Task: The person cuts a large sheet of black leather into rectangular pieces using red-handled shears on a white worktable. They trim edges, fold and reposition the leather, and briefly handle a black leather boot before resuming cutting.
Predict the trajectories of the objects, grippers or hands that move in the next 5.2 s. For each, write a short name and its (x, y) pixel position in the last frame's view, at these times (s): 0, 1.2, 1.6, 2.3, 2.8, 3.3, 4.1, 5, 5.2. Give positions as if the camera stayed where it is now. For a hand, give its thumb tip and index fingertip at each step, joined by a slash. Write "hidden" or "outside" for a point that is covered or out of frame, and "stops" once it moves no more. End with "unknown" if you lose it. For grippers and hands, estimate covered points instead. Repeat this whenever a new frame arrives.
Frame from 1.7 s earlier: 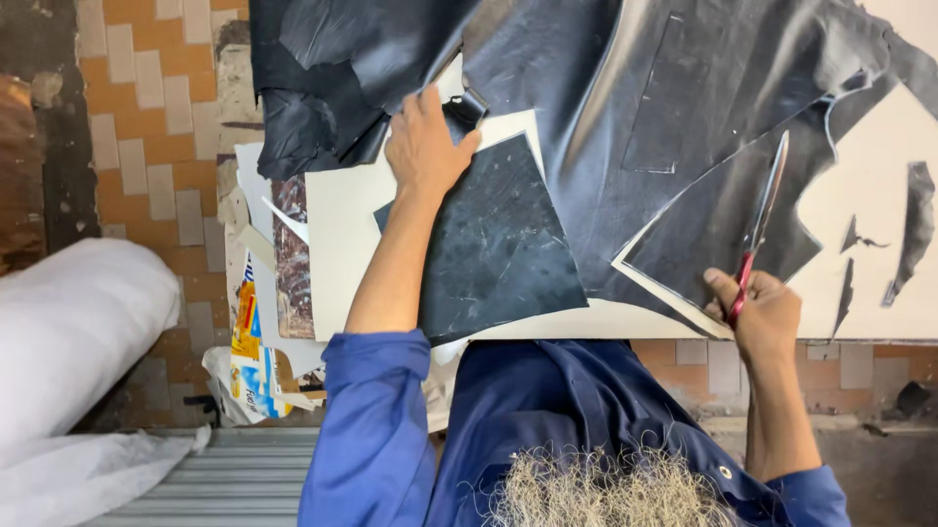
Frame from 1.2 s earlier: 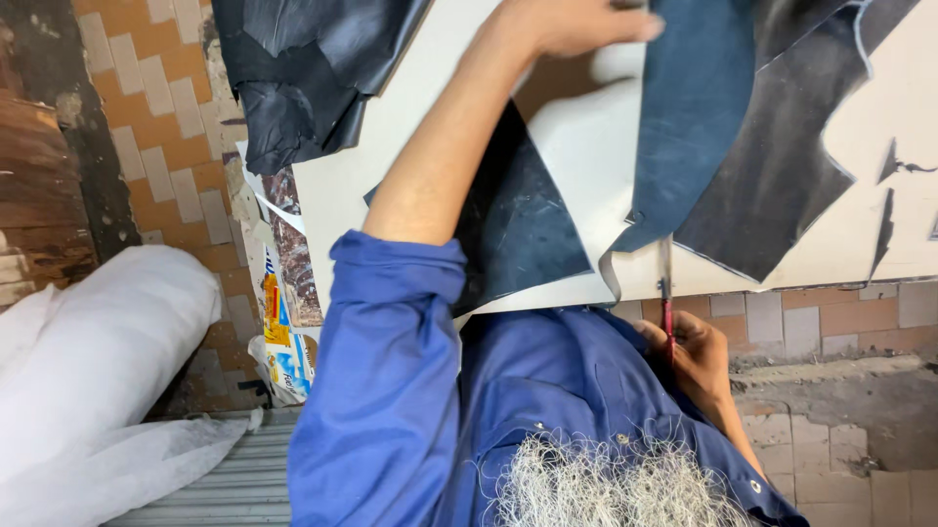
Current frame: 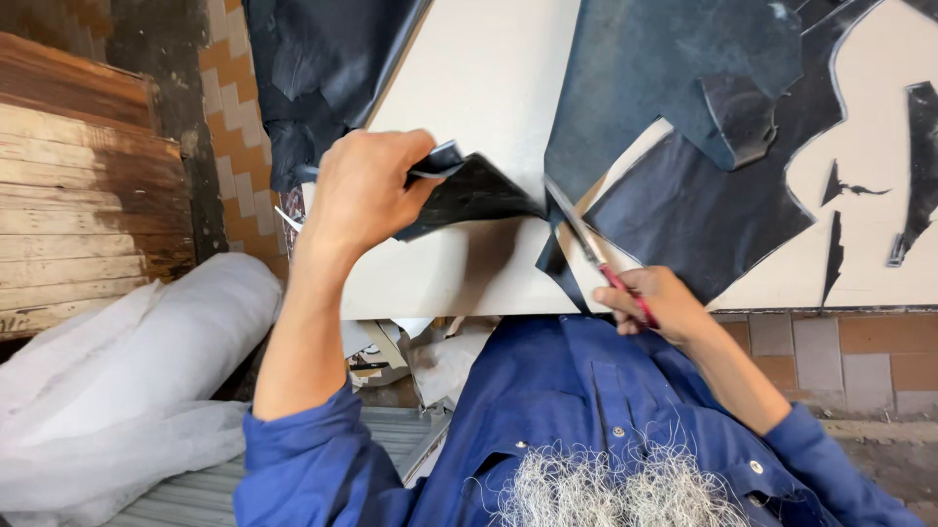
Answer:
red-handled shears: (595, 258) (717, 264) (648, 284) (676, 257) (616, 246) (617, 238) (615, 240) (614, 244) (624, 267)
stacked square black leather panels: (466, 190) (471, 171) (463, 172) (448, 172) (437, 172) stops
left hand: (442, 175)/(418, 163) (446, 179)/(451, 183) (410, 179)/(425, 170) (467, 228)/(467, 202) (441, 245)/(407, 210) (432, 237)/(395, 203) (429, 239)/(393, 205) (421, 240)/(388, 207) (435, 222)/(404, 187)
right hand: (597, 291)/(609, 308) (683, 286)/(683, 300) (624, 311)/(633, 327) (653, 280)/(662, 302) (597, 282)/(621, 304) (599, 274)/(625, 298) (595, 275)/(623, 301) (596, 278)/(620, 299) (610, 305)/(628, 319)

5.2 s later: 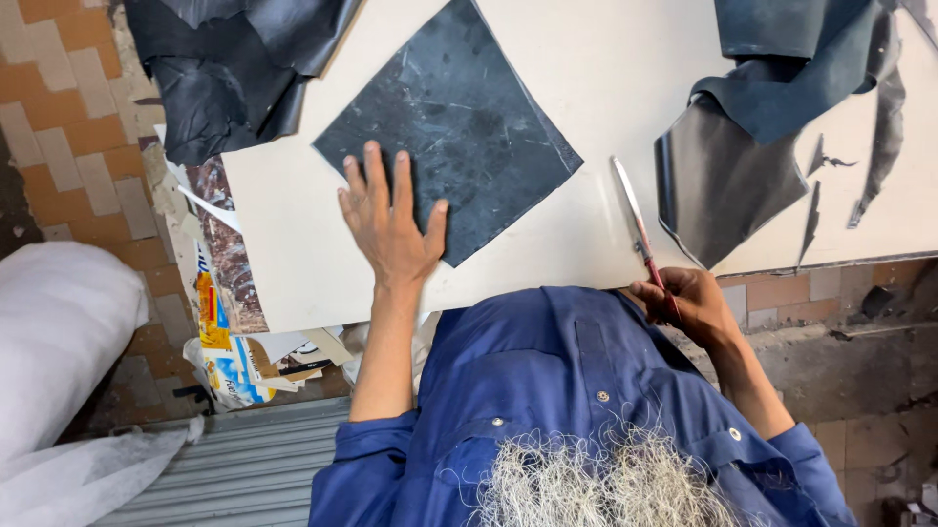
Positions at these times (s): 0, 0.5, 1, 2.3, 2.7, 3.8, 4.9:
red-handled shears: (645, 247) (625, 260) (608, 231) (594, 195) (580, 179) (544, 129) (527, 98)
left hand: (445, 198)/(404, 153) (509, 141)/(481, 88) (509, 145)/(484, 93) (516, 146)/(490, 93) (517, 147)/(490, 95) (512, 149)/(484, 96) (510, 153)/(481, 99)
right hand: (635, 288)/(644, 299) (649, 291)/(642, 307) (597, 268)/(621, 284) (576, 227)/(610, 248) (557, 202)/(591, 224) (523, 158)/(562, 185) (504, 119)/(547, 145)

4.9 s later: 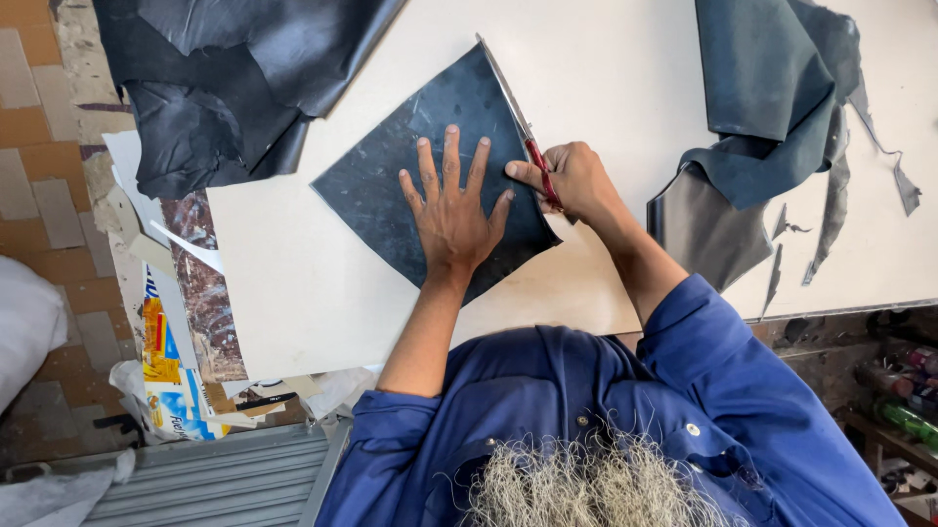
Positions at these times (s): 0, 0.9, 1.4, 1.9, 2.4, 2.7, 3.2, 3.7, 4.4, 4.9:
red-handled shears: (531, 146) (669, 237) (687, 231) stops
stacked square black leather panels: (440, 173) (454, 185) (473, 155) (458, 187) (452, 178) (487, 190) (505, 195) stops
left hand: (509, 196)/(484, 142) (455, 127)/(429, 84) (500, 105)/(467, 76) (436, 119)/(407, 104) (421, 120)/(400, 105) (423, 163)/(400, 162) (416, 217)/(393, 179) (430, 249)/(408, 198) (429, 247)/(409, 197) (559, 281)/(563, 264)
right hand: (509, 165)/(548, 193) (638, 263)/(651, 284) (589, 253)/(603, 237) (550, 214)/(562, 207) (533, 213)/(548, 201) (572, 156)/(578, 149) (594, 160)/(596, 140) (585, 229)/(594, 193) (588, 229)/(598, 192) (661, 277)/(693, 261)

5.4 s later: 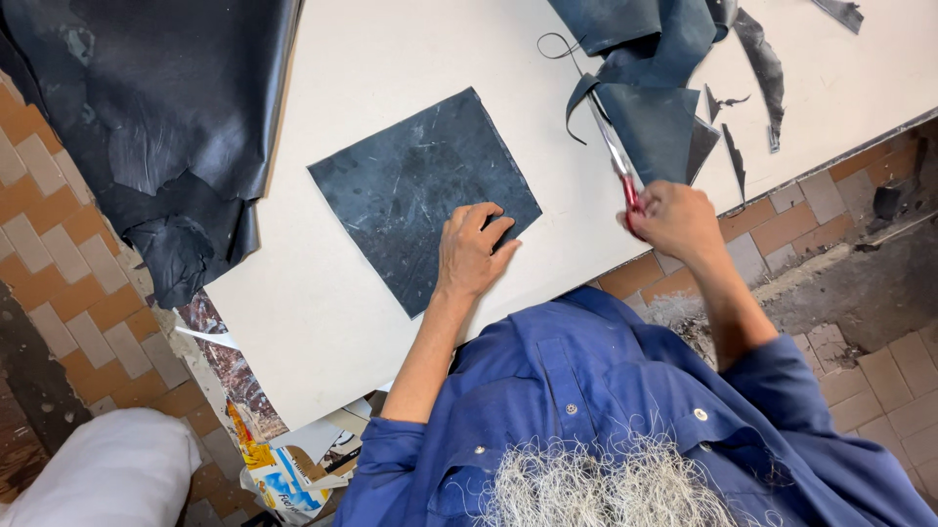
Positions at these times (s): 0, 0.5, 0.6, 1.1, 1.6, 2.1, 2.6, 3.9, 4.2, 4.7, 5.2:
red-handled shears: (624, 168) (582, 280) (575, 276) (562, 258) (562, 258) (546, 234) (542, 228) (515, 184) (512, 175) (581, 118) (573, 139)
left hand: (517, 246)/(509, 224) (525, 245)/(514, 226) (523, 241)/(513, 224) (515, 238)/(516, 229) (515, 238)/(516, 232) (514, 239)/(514, 231) (514, 239)/(513, 232) (509, 246)/(510, 238) (509, 247)/(508, 240) (473, 223)/(463, 211) (378, 220)/(334, 223)
right hand: (623, 223)/(639, 215) (625, 299)/(622, 323) (616, 288)/(609, 320) (559, 289)/(574, 302) (556, 289)/(579, 305) (540, 265)/(568, 286) (534, 258)/(563, 277) (502, 207)/(533, 229) (500, 201)/(532, 223) (583, 172)/(600, 167) (512, 204)/(531, 186)

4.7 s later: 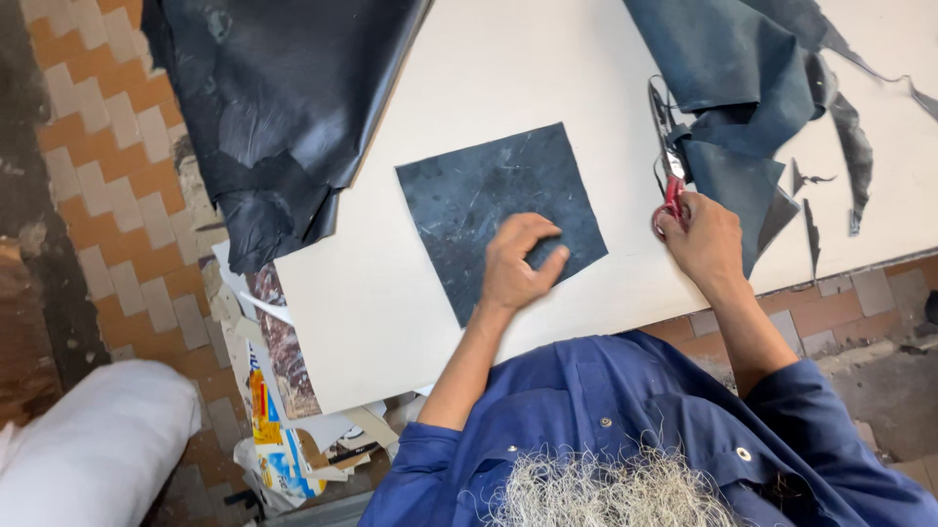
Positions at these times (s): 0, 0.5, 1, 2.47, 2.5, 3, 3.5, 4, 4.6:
red-handled shears: (671, 167) (665, 185) stops
stacked square black leather panels: (501, 214) (509, 196) (486, 225) (451, 260) (451, 265) (456, 264) (461, 263) (474, 267) (479, 265)
small pale tailor's chalk: hidden hidden hidden hidden hidden hidden hidden (635, 235) (526, 234)
left hand: (549, 248)/(541, 234) (450, 227)/(407, 222) (442, 245)/(403, 233) (414, 258)/(397, 209) (416, 253)/(404, 204) (400, 242)/(394, 203) (409, 243)/(399, 214) (415, 248)/(427, 235) (434, 246)/(436, 222)
right hand: (659, 219)/(677, 217) (579, 237)/(600, 222) (568, 244)/(584, 222) outside outside unknown

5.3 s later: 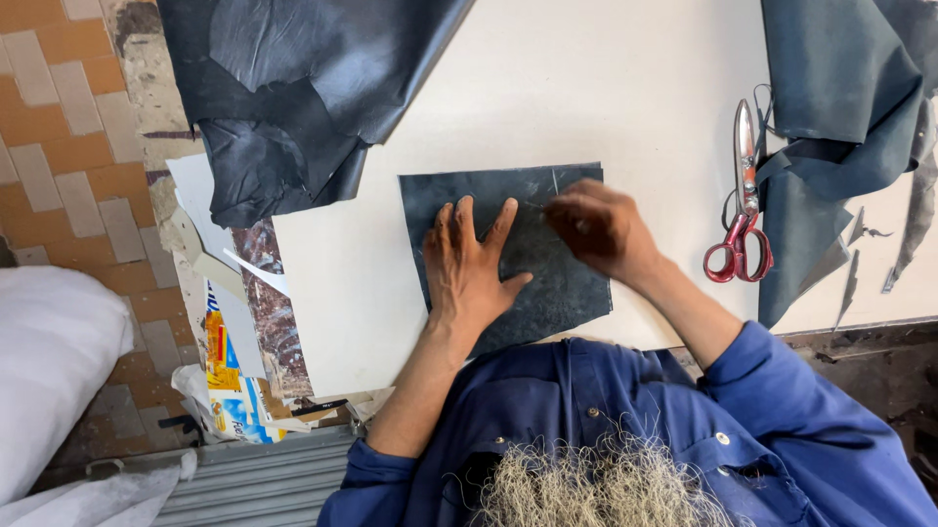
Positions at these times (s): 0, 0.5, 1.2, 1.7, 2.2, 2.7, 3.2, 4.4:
stacked square black leather panels: (513, 256) (506, 254) (501, 245) (506, 247) (505, 245) (503, 242) (517, 238) (144, 493)
small pale tailor's chalk: hidden hidden hidden hidden hidden (579, 261) (646, 264) hidden
left hand: (526, 277)/(513, 202) (515, 291)/(507, 216) (568, 328)/(550, 300) (512, 275)/(521, 267) (478, 257)/(497, 256) (558, 291)/(555, 270) (471, 260)/(431, 248) (162, 472)/(125, 472)
right hand: (550, 224)/(543, 210) (527, 262)/(524, 247) (627, 301)/(626, 284) (634, 328)/(632, 312) (635, 322)/(630, 308) (592, 273)/(581, 263) (658, 264)/(649, 258) (609, 252)/(610, 251)

